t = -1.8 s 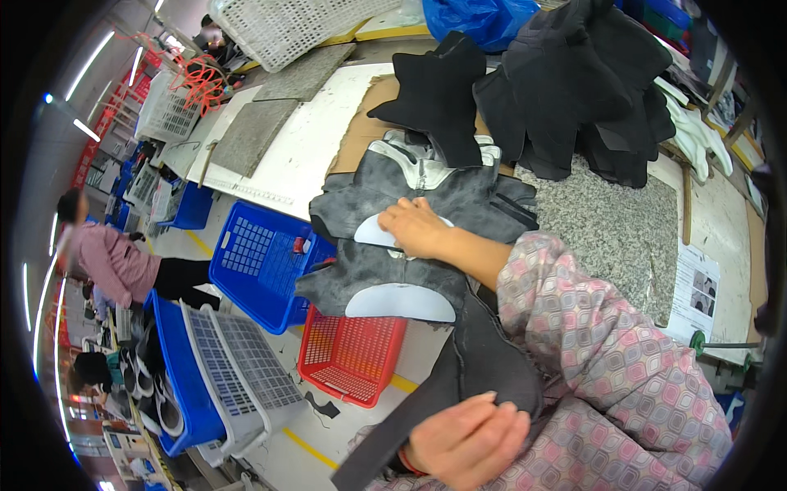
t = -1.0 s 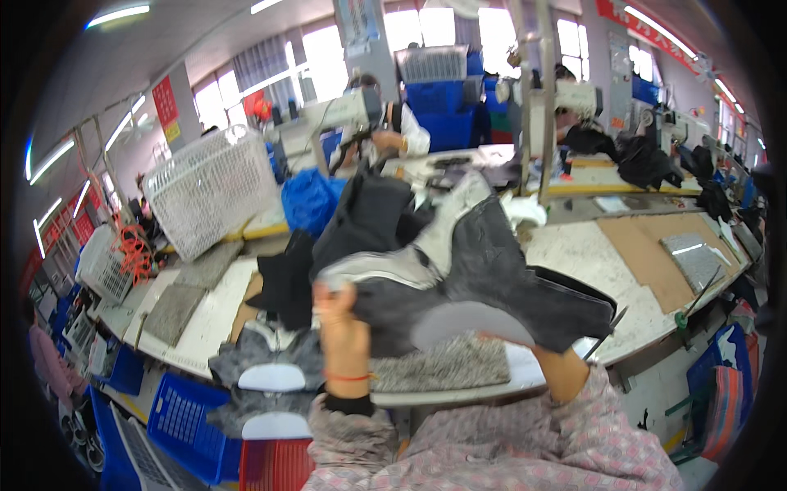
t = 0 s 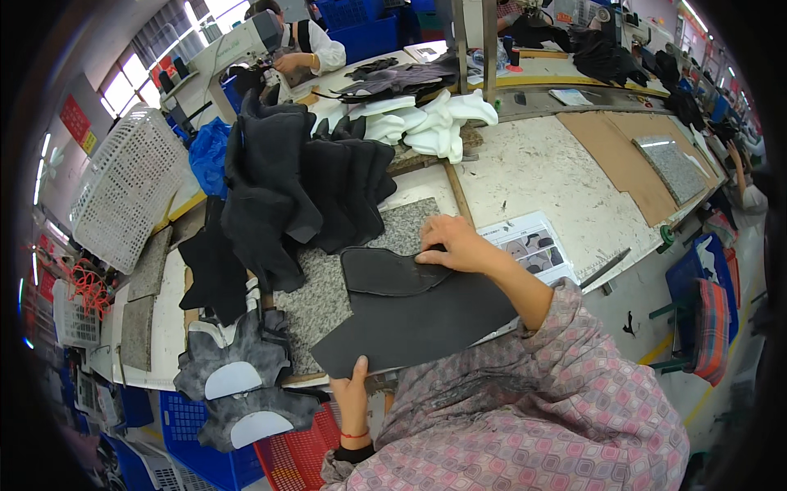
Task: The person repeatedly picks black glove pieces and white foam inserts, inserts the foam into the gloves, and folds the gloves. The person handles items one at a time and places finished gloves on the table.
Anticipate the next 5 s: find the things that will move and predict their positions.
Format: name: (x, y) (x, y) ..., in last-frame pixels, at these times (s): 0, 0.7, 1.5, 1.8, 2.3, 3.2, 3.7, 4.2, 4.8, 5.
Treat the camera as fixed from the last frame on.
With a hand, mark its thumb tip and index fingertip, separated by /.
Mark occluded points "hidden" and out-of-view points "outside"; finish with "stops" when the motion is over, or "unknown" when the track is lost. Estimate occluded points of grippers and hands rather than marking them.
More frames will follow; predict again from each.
black and gray fabric piece: (412, 309) (434, 266) (434, 266) (434, 266) (434, 266) (415, 296) (456, 335) (525, 398) (515, 364) (528, 365)
white foam insert: (455, 119) (457, 121) (438, 303) (477, 255) (439, 340) (491, 301) (506, 340) (568, 411) (545, 375) (553, 375)
left hand: (350, 360)/(349, 346) (345, 379)/(348, 396) (394, 327)/(376, 292) (405, 327)/(361, 285) (442, 382)/(405, 323) (418, 271)/(393, 271) (383, 390)/(399, 350) (443, 390)/(462, 380) (439, 386)/(448, 368) (452, 386)/(458, 366)
right hand: (423, 260)/(422, 245) (449, 114)/(443, 105) (556, 314)/(515, 259) (505, 294)/(506, 265) (468, 362)/(466, 342) (488, 275)/(478, 258) (505, 356)/(474, 307) (576, 419)/(550, 387) (564, 351)/(538, 333) (573, 349)/(547, 332)

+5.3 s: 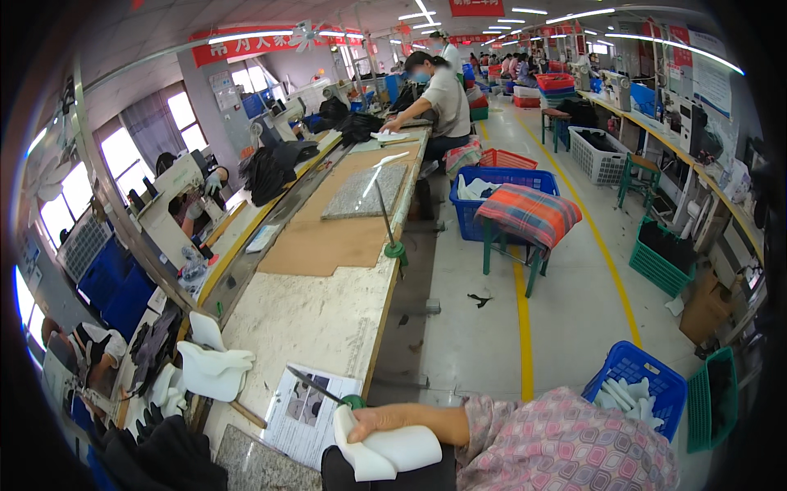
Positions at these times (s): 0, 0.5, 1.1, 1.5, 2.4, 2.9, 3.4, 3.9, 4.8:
black and gray fabric piece: (381, 481) outside outside outside outside outside outside outside outside
white foam insert: (385, 449) (239, 460) outside outside outside (298, 490) outside outside outside
right hand: (348, 438)/(342, 442) (241, 453)/(209, 444) outside outside (273, 486)/(273, 479) (323, 486)/(310, 475) outside/(298, 483) (313, 485)/(278, 464) outside/(313, 478)

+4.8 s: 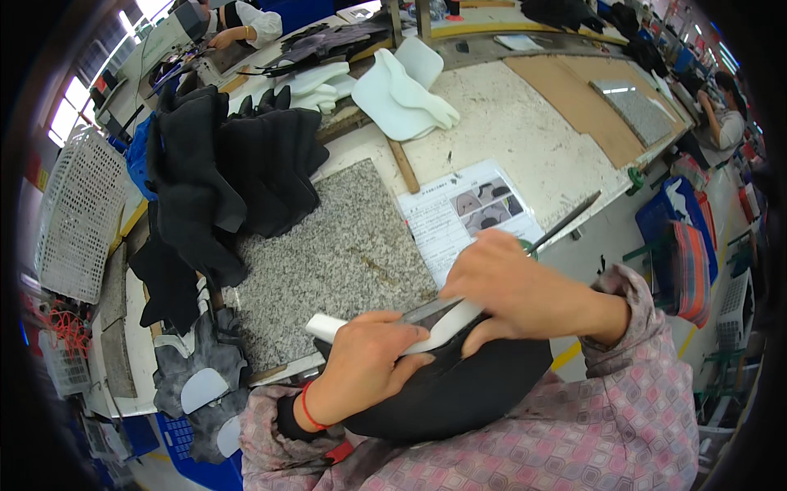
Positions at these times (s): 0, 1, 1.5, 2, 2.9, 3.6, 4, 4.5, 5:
black and gray fabric piece: (445, 390) (436, 379) (454, 387) (435, 386) (429, 393) (427, 388) (430, 383) (446, 374) (256, 320)
white foam insert: (424, 334) (415, 312) (396, 332) (400, 335) (392, 342) (373, 327) (382, 325) (416, 327) (324, 228)
left hand: (425, 365)/(424, 338) (357, 343)/(330, 312) (383, 383)/(373, 379) (365, 363)/(350, 350) (367, 377)/(359, 371) (373, 357)/(359, 349) (375, 347)/(328, 316) (391, 316)/(398, 315) (245, 331)/(209, 296)
right hand: (466, 341)/(470, 309) (445, 348)/(443, 322) (432, 358)/(430, 330) (432, 363)/(422, 335) (411, 368)/(393, 338) (406, 351)/(375, 313) (418, 350)/(386, 316) (417, 365)/(413, 336) (362, 286)/(346, 244)

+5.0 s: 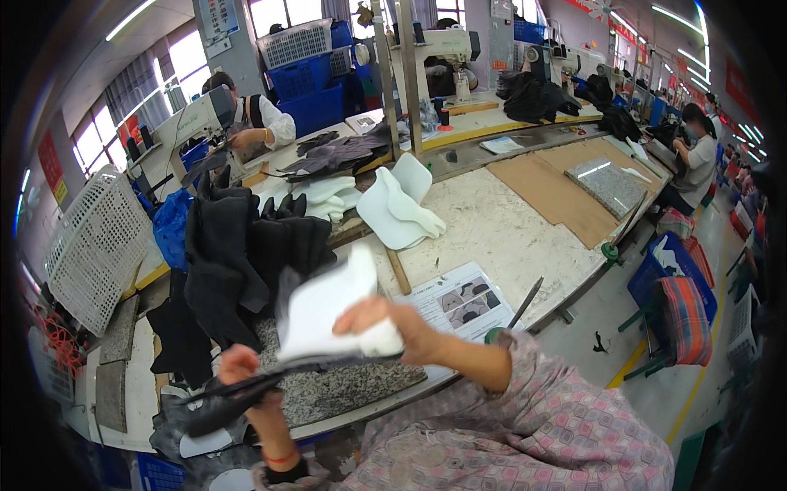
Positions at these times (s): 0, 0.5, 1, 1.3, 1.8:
black and gray fabric piece: (277, 374) (331, 382) (333, 379) (333, 378) (376, 366)
white foam insert: (334, 313) (387, 347) (390, 352) (404, 375) (451, 288)
left hand: (265, 384)/(235, 354) (304, 388)/(301, 389) (308, 394)/(307, 391) (296, 392)/(299, 389) (323, 367)/(352, 346)
right hand: (360, 357)/(350, 324) (370, 376)/(367, 365) (378, 360)/(379, 359) (376, 349)/(370, 342) (460, 384)/(477, 359)

